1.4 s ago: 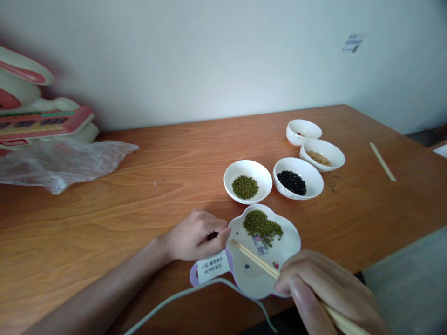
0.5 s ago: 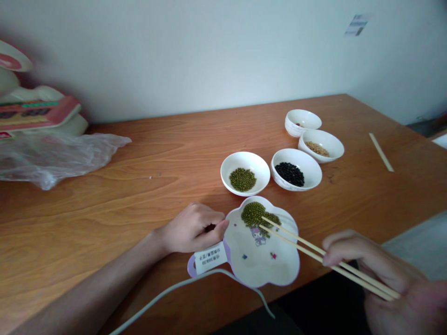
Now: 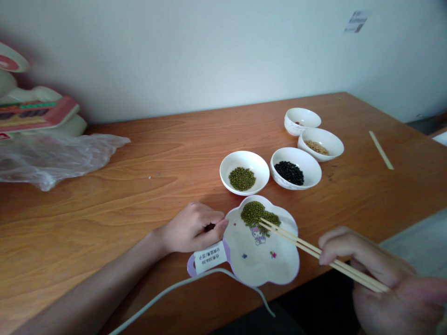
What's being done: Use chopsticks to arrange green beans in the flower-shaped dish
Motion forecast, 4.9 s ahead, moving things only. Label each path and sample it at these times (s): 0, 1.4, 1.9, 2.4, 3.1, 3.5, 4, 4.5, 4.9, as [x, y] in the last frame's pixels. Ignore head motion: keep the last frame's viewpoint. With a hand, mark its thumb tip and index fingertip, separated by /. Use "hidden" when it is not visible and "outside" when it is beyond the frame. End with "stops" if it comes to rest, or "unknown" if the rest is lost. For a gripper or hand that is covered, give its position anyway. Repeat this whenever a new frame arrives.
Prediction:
pair of wooden chopsticks: [321, 254] [317, 253] [326, 252] [336, 251] [314, 259] stops
right hand: outside/[325, 267] [433, 285]/[320, 266] unknown

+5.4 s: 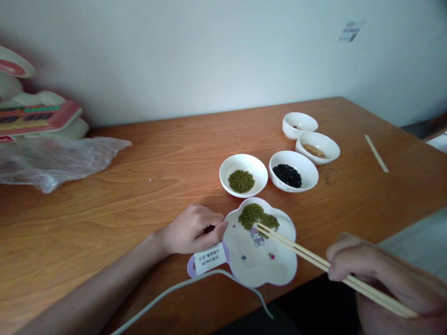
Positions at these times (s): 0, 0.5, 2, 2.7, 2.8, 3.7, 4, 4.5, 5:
pair of wooden chopsticks: [323, 264] hidden [314, 267] [315, 268] [316, 270] [309, 267] [311, 268] [326, 271] [321, 267]

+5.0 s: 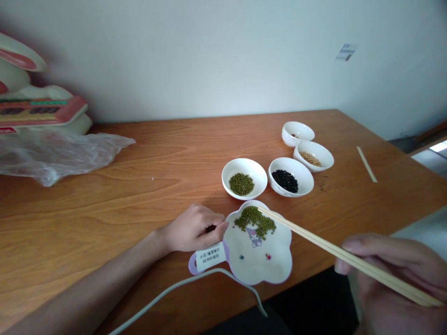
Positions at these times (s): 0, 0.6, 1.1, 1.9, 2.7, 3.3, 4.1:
pair of wooden chopsticks: [316, 265] [311, 262] [303, 263] hidden [303, 264] [303, 262] [315, 271]

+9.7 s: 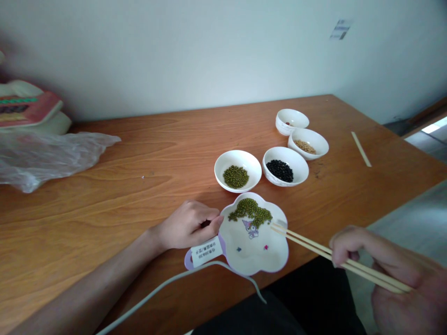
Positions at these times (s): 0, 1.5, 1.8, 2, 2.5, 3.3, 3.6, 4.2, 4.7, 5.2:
pair of wooden chopsticks: hidden [320, 234] [312, 254] [311, 256] [308, 254] [309, 258] [304, 257] [304, 258] [303, 257] [304, 254]

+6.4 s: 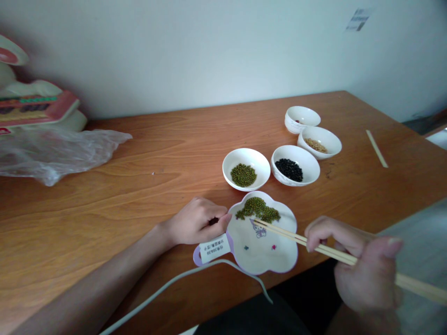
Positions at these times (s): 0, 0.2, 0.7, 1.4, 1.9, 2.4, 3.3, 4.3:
pair of wooden chopsticks: [318, 248] [322, 247] [325, 251] [324, 250] [326, 249] [312, 253] [284, 261] [286, 255]
right hand: [400, 252]/[313, 254] [415, 257]/[317, 255] outside/[324, 261] [446, 273]/[322, 260] outside/[327, 257] unknown

